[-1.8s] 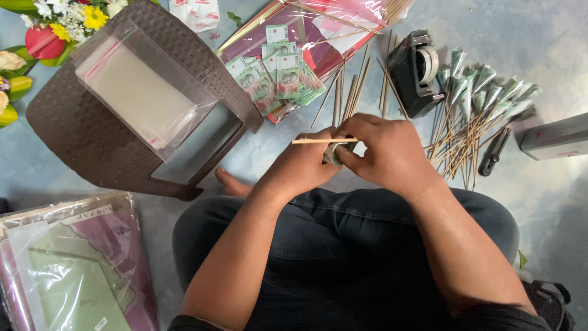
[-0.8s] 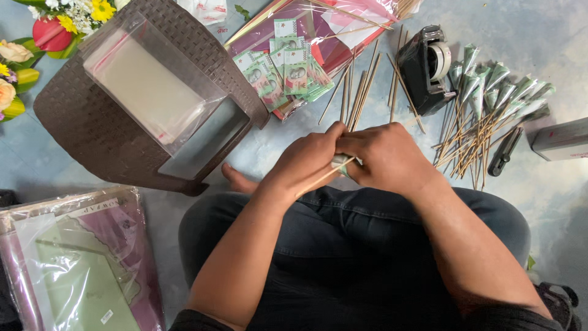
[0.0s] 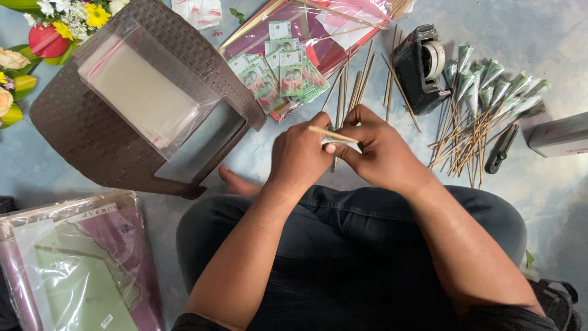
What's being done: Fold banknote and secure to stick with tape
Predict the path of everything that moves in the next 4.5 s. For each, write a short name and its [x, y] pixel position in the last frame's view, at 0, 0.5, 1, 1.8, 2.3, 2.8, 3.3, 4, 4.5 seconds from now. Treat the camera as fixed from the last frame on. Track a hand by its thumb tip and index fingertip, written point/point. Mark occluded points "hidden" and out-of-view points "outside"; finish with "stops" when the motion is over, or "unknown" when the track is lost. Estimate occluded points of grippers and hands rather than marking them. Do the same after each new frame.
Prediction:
green banknote rolled into a cone: [329, 139] [336, 133] [347, 141] [342, 141] [336, 131] [337, 131] [341, 125] [342, 124] [328, 120]
thin wooden stick: [334, 135] [524, 82] [447, 110] [426, 126] [400, 118] [365, 119] [357, 110] [355, 112] [334, 105]
left hand: [332, 148]/[327, 133] [341, 139]/[330, 127] [367, 144]/[362, 132] [353, 146]/[347, 139] [353, 133]/[334, 133] [349, 134]/[338, 131] [352, 140]/[345, 126] [351, 143]/[342, 131] [334, 135]/[319, 138]
right hand: [328, 143]/[322, 144] [505, 93]/[516, 83] [388, 129]/[399, 123] [374, 141]/[373, 137] [428, 113]/[433, 102] [367, 116]/[379, 107] [357, 111]/[369, 101] [358, 109]/[373, 95] [443, 92]/[446, 90]

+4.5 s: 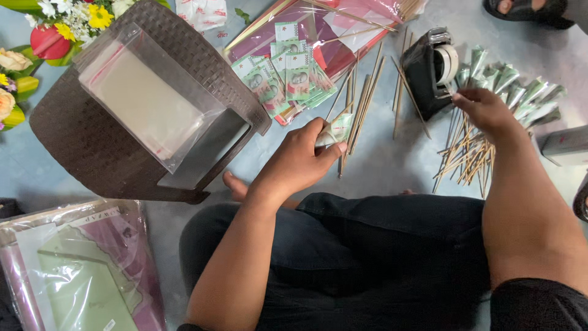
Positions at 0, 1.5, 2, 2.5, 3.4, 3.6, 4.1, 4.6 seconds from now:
green banknote rolled into a cone: [335, 130] [355, 187] [353, 198] [355, 193] [355, 197] [355, 196] [355, 196] [352, 191]
thin wooden stick: [342, 114] [358, 181] [341, 191] [342, 188] [341, 190] [342, 190] [337, 190] [305, 191]
left hand: [342, 145]/[325, 148] [355, 210]/[346, 186] [351, 219]/[345, 190] [353, 215]/[343, 189] [352, 218]/[342, 191] [350, 216]/[341, 190] [348, 212]/[341, 189] [345, 205]/[334, 187]
right hand: [454, 98]/[457, 94] [413, 203]/[377, 184] [397, 184]/[381, 161] [395, 184]/[382, 163] [387, 185]/[397, 178] [394, 181]/[398, 183] [387, 183]/[401, 192] [397, 182]/[382, 175]

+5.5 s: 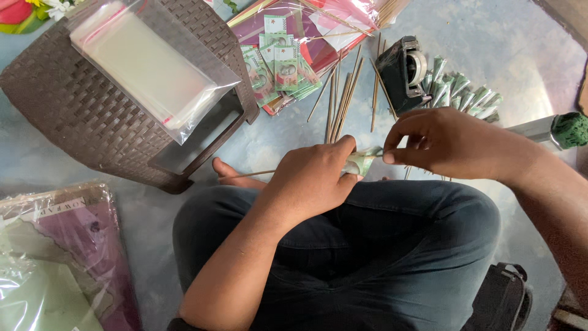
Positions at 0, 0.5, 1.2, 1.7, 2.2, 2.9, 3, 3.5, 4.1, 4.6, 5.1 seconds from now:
green banknote rolled into a cone: [361, 163] [364, 118] [352, 114] [342, 111] [342, 111] [338, 110] [339, 108] [338, 116] [337, 127] [342, 139] [345, 145]
thin wooden stick: [308, 165] [365, 107] [343, 131] [349, 158] [355, 159] [355, 153] [354, 152] [372, 143] [389, 148] [392, 146] [396, 146]
left hand: [354, 174]/[343, 161] [369, 137]/[362, 125] [373, 133]/[361, 123] [365, 133]/[353, 118] [367, 129]/[357, 117] [355, 124]/[355, 112] [358, 123]/[359, 110] [344, 117]/[345, 94] [326, 128]/[343, 110] [331, 142]/[348, 124] [336, 149]/[357, 140]
right hand: [387, 158]/[385, 163] [344, 180]/[336, 150] [344, 167]/[343, 156] [343, 167]/[344, 167] [349, 167]/[347, 166] [360, 157]/[356, 157] [360, 157]/[357, 156] [382, 148]/[376, 142] [386, 153]/[385, 143] [394, 147]/[390, 144] [398, 145]/[393, 140]

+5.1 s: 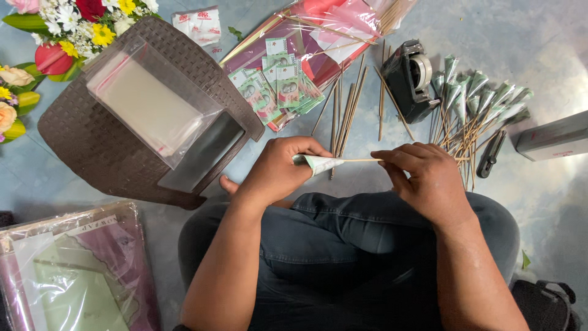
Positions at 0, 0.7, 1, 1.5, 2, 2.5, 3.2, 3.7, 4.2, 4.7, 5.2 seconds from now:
green banknote rolled into a cone: [318, 164] [324, 162] [320, 159] [322, 157] [324, 157] [321, 153] [322, 144] [314, 140] [305, 142] [398, 65] [476, 110]
thin wooden stick: [379, 160] [379, 159] [378, 158] [383, 157] [383, 154] [382, 153] [383, 148] [378, 152] [379, 154] [461, 110] hidden
left hand: [309, 168]/[330, 158] [321, 168]/[336, 157] [315, 160]/[333, 151] [309, 165]/[338, 143] [309, 165]/[329, 133] [305, 156]/[325, 130] [311, 144]/[318, 121] [301, 148]/[300, 121] [293, 146]/[296, 115] [302, 127]/[305, 112] [311, 132]/[313, 126]
right hand: [381, 159]/[375, 154] [369, 160]/[367, 159] [372, 159]/[370, 157] [373, 157]/[371, 155] [378, 154]/[377, 155] [380, 153]/[376, 151] [382, 151]/[381, 147] [378, 152]/[376, 147] [378, 157]/[378, 153] [476, 130]/[475, 122] [446, 164]/[448, 149]

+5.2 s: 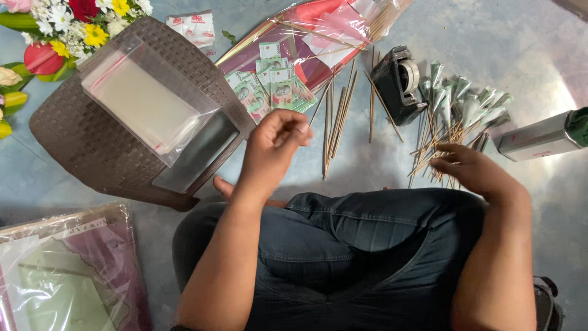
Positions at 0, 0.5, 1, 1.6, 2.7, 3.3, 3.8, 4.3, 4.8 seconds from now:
green banknote in clear sleeve: [281, 89] [281, 89] [281, 89] [274, 89] [335, 179] [338, 178] [335, 159] [341, 152] [342, 157]
right hand: [434, 163]/[435, 150] [424, 161]/[422, 153] [423, 161]/[420, 156] [281, 109]/[298, 109] [370, 159]/[353, 158] [359, 149]/[354, 141] [359, 148]/[355, 147] [348, 143]/[356, 134] [355, 148]/[356, 150]

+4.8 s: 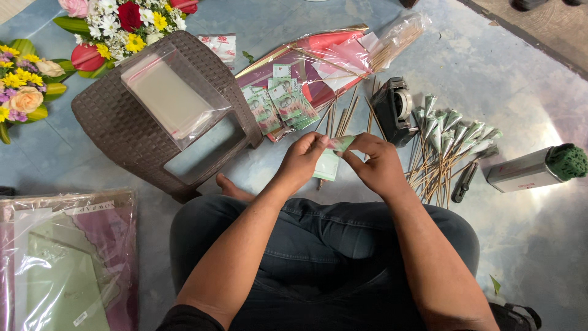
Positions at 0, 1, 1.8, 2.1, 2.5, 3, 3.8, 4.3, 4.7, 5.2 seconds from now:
green banknote in clear sleeve: [331, 157] [329, 160] [330, 157] [325, 155] [332, 164] [324, 166] [307, 178] [324, 182] [337, 173] [311, 178]
left hand: [323, 137]/[328, 145] [322, 136]/[326, 145] [328, 140]/[328, 146] [319, 133]/[319, 142] [328, 167]/[327, 158] [322, 171]/[323, 160] [337, 166]/[322, 167] [354, 174]/[343, 172] [326, 165]/[341, 153] [298, 165]/[301, 162]
right hand: [343, 151]/[344, 153] [334, 155]/[332, 151] [340, 156]/[333, 154] [332, 153]/[330, 146] [347, 159]/[336, 153] [330, 165]/[327, 152] [347, 149]/[352, 137] [341, 177]/[339, 167] [358, 175]/[359, 166] [431, 103]/[437, 99]

